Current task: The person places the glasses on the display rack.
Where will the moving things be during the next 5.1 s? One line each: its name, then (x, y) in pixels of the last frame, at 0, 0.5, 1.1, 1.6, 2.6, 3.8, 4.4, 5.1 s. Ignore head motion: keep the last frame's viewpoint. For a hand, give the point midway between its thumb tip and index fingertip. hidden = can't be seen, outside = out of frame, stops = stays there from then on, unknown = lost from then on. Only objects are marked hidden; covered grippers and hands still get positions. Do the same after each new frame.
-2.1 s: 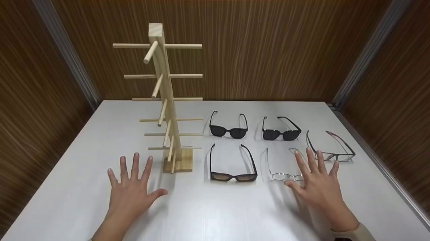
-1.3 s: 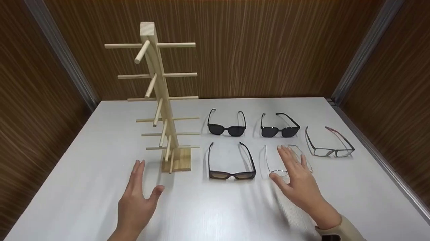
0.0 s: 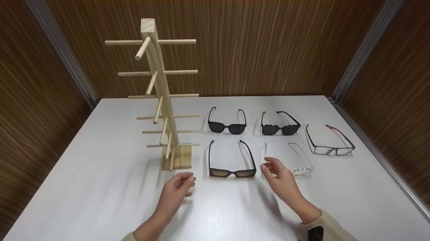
brown-tinted rectangular sunglasses: (232, 172) (232, 172) (232, 172) (231, 174) (229, 179) (226, 184) (221, 188) (211, 195)
left hand: (197, 173) (202, 169) (209, 164) (214, 165) (212, 168) (207, 171) (201, 174) (190, 181)
right hand: (265, 161) (261, 163) (258, 163) (257, 164) (254, 169) (252, 172) (248, 173) (238, 177)

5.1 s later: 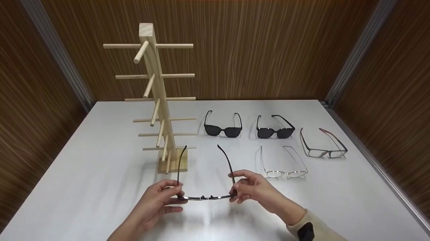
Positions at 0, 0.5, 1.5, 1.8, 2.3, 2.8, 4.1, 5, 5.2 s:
brown-tinted rectangular sunglasses: (207, 197) (192, 198) (174, 182) (171, 174) (168, 168) stops
left hand: (186, 184) (171, 186) (155, 169) (153, 163) (151, 158) (150, 158) (146, 173) (168, 184) (177, 186)
right hand: (234, 180) (220, 179) (202, 166) (200, 161) (196, 156) (195, 157) (212, 171) (226, 176) (228, 175)

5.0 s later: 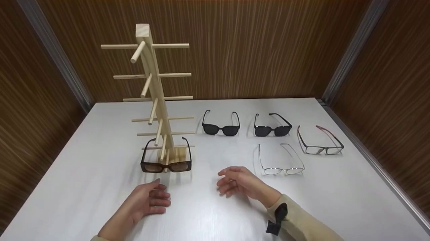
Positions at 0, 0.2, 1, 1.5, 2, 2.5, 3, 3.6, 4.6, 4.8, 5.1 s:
thin silver wire-frame glasses: (283, 170) (283, 170) (283, 170) (283, 170) (283, 170) (283, 170) (283, 170) (282, 169) (277, 172) (275, 172) (271, 170)
left hand: (168, 183) (176, 184) (205, 181) (220, 176) (236, 166) (248, 164) (256, 162) (265, 163) (263, 165) (261, 165) (258, 163)
right hand: (224, 173) (226, 172) (246, 170) (265, 166) (286, 158) (310, 150) (312, 155) (303, 161) (297, 165) (297, 165) (293, 163)

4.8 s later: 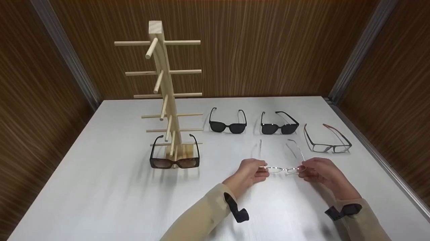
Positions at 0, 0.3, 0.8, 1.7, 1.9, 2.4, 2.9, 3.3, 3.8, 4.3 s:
thin silver wire-frame glasses: (283, 169) (279, 167) (276, 168) (266, 166) (263, 167) (254, 166) (244, 164) (236, 166) (220, 166) (204, 165)
left hand: (269, 162) (265, 160) (260, 161) (249, 158) (245, 158) (235, 158) (224, 157) (215, 160) (199, 161) (181, 160)
right hand: (305, 163) (301, 161) (297, 160) (290, 158) (287, 158) (278, 156) (267, 152) (260, 152) (244, 150) (229, 149)

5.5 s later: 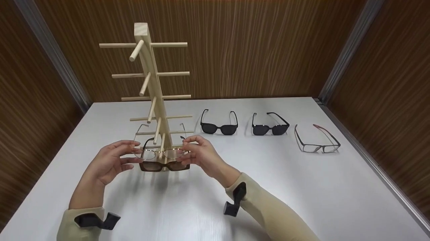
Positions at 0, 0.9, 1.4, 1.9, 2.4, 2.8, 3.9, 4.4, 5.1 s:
left hand: (142, 145) (146, 147) (145, 147) (136, 147) (132, 154) (134, 161) (172, 175) (190, 179) (209, 168)
right hand: (188, 143) (188, 146) (189, 147) (195, 150) (201, 155) (207, 158) (222, 164) (224, 165) (231, 160)

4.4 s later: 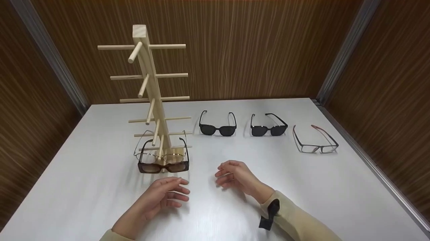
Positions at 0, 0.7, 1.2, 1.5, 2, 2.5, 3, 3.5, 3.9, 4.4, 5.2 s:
black sunglasses with rounded lenses: (218, 129) (218, 129) (218, 129) (218, 129) (218, 129) (218, 129) (218, 129) (218, 129) (222, 129) (224, 132) (229, 133)
left hand: (189, 180) (208, 169) (212, 154) (212, 147) (210, 138) (205, 134) (202, 128) (198, 126) (200, 124) (208, 125) (214, 125)
right hand: (223, 166) (230, 161) (235, 153) (237, 148) (239, 139) (244, 131) (243, 127) (241, 126) (242, 126) (245, 125) (250, 126)

